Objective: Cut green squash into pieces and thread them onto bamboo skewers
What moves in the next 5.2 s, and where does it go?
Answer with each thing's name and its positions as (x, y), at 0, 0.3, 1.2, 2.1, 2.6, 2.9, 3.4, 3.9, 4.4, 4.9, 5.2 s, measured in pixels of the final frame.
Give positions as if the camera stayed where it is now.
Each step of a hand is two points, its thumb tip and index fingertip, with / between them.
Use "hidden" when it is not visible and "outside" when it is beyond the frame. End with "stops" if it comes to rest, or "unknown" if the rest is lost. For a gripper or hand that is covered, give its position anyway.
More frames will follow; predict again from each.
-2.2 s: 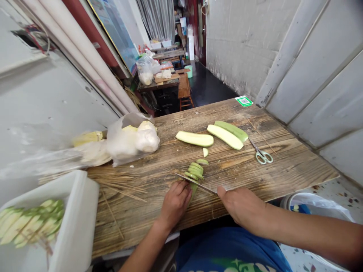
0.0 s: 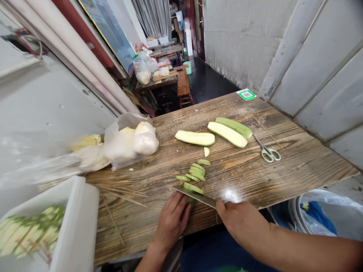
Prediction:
steel cleaver: (200, 197) (202, 198) (203, 198) (196, 205) (197, 205) (198, 203) (198, 201) (193, 205) stops
green squash half: (191, 199) (185, 207) (185, 207) (188, 203) (189, 195) (189, 193) (189, 197) (188, 196) stops
left hand: (186, 209)/(191, 198) (182, 198)/(186, 192) (167, 179)/(168, 174) (183, 211)/(189, 203) (184, 210)/(188, 208) (184, 210)/(188, 210) (184, 209)/(190, 202) (185, 210)/(187, 210) (185, 210)/(187, 209) (185, 209)/(188, 205) (185, 208)/(189, 204)
right hand: (231, 211)/(223, 213) (231, 209)/(224, 211) (237, 213)/(226, 212) (238, 223)/(228, 225) (231, 224)/(228, 225) (225, 217)/(230, 225) (230, 215)/(225, 216) (228, 220)/(226, 227) (226, 221)/(224, 228) (224, 216)/(220, 218) (223, 216)/(221, 220)

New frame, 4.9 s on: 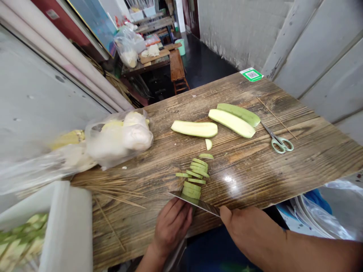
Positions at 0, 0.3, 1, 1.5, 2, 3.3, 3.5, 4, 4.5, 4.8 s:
steel cleaver: (199, 204) (197, 205) (194, 213) (196, 207) (196, 207) (195, 210) (195, 214) (193, 220) stops
green squash half: (191, 193) (192, 194) (191, 196) (191, 196) (190, 202) stops
left hand: (189, 210)/(192, 207) (189, 210)/(193, 207) (189, 214)/(189, 220) (188, 214)/(192, 210) (185, 231)/(191, 210) (183, 230)/(193, 211) (182, 230)/(193, 215) (182, 231)/(194, 215) (176, 231)/(193, 216) (175, 233)/(190, 219)
right hand: (234, 219)/(230, 220) (233, 219)/(231, 225) (241, 240)/(233, 240) (232, 222)/(226, 224) (234, 223)/(229, 228) (231, 224)/(229, 228) (233, 229)/(229, 233) (236, 238)/(232, 244) unknown

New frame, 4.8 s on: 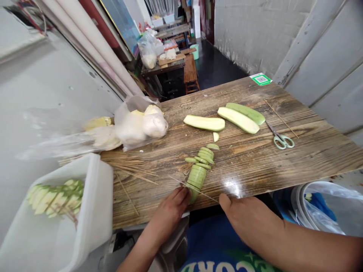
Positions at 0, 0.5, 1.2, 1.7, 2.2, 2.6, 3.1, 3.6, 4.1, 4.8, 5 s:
steel cleaver: (199, 191) (200, 194) (197, 196) (196, 197) (197, 197) (197, 201) (197, 200) (197, 202) (199, 202) (199, 196) (197, 193)
left hand: (182, 204)/(195, 194) (183, 204)/(196, 194) (182, 207)/(191, 198) (183, 207)/(191, 199) (182, 207)/(192, 200) (182, 209)/(192, 200) (182, 210)/(192, 200) (183, 210)/(193, 201) (183, 210)/(192, 202) (188, 205)/(185, 195) (186, 197)/(183, 190)
right hand: (236, 208)/(228, 210) (236, 213)/(227, 213) (234, 217)/(225, 214) (231, 219)/(223, 216) (233, 219)/(224, 215) (230, 217)/(224, 218) (232, 219)/(226, 222) (234, 220)/(228, 223) (236, 224)/(227, 222) (229, 210)/(225, 209) (223, 207)/(223, 209)

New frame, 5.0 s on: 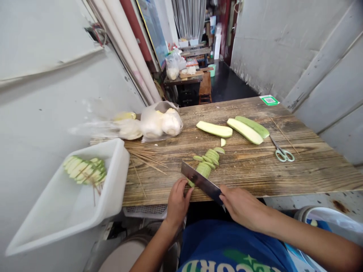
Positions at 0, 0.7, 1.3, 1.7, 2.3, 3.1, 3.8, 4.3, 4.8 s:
steel cleaver: (202, 183) (214, 174) (220, 183) (238, 183) (262, 160) (273, 156) (272, 157) (255, 163) (226, 149)
green squash half: (203, 169) (205, 174) (210, 167) (204, 171) (218, 153) (226, 145) stops
green squash half: (214, 129) (214, 129) (214, 129) (214, 129) (214, 129) (221, 128) (201, 152) (202, 176) (206, 177)
left hand: (190, 188)/(189, 180) (184, 183)/(181, 173) (207, 183)/(212, 169) (198, 168)/(201, 160) (220, 161)/(214, 147) (211, 134)/(220, 120) (204, 156)/(205, 155) (203, 170)/(192, 172) (217, 162)/(218, 159)
right hand: (223, 196)/(223, 199) (237, 188)/(238, 189) (242, 190)/(240, 188) (270, 194)/(263, 189) (285, 178)/(283, 176) (292, 177)/(290, 175) (290, 178)/(288, 174) (275, 182)/(269, 184) (250, 164)/(242, 160)

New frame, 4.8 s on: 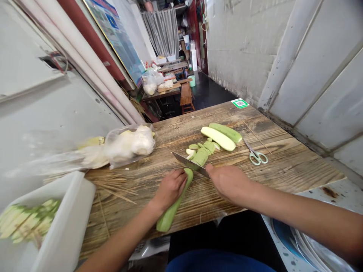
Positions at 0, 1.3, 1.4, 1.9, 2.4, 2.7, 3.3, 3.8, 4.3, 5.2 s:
steel cleaver: (192, 165) (191, 167) (192, 170) (189, 168) (187, 173) (187, 175) (185, 172) (187, 178) (185, 176) (185, 181)
green squash half: (176, 200) (175, 201) (174, 200) (174, 201) (175, 199) (176, 192) (175, 191) (179, 183) (176, 188) (179, 185)
left hand: (187, 180)/(190, 175) (186, 180)/(188, 179) (185, 180)/(188, 179) (185, 181)/(188, 178) (185, 181)/(187, 179) (182, 183)/(182, 188) (180, 183)/(180, 188) (181, 182)/(184, 183) (180, 184)/(181, 184) (179, 191)/(183, 182)
right hand: (217, 178)/(210, 173) (216, 179)/(210, 176) (216, 181)/(210, 179) (214, 179)/(208, 177) (214, 187)/(210, 188) (213, 191)/(208, 184) (211, 181)/(206, 177) (213, 185)/(208, 184) (213, 184)/(208, 183) (211, 187)/(207, 187)

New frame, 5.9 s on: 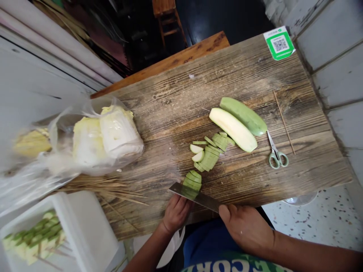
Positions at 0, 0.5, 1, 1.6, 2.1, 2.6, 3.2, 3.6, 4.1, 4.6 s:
steel cleaver: (197, 198) (197, 193) (197, 202) (197, 197) (196, 205) (196, 201) (196, 205) (196, 204) (196, 203) (196, 209)
left hand: (191, 203)/(193, 201) (192, 200)/(194, 196) (189, 206)/(190, 206) (189, 205)/(193, 199) (188, 207)/(190, 204) (189, 206)/(192, 201) (190, 209)/(194, 206) (189, 209)/(192, 205) (189, 209)/(192, 205) (187, 215)/(192, 209)
right hand: (233, 213)/(228, 218) (227, 205)/(223, 207) (232, 218)/(228, 223) (227, 209)/(223, 211) (230, 221)/(227, 225) (227, 216)/(223, 216) (229, 220)/(227, 223) (228, 218)/(225, 218) (228, 217)/(226, 219) (229, 221)/(228, 224)

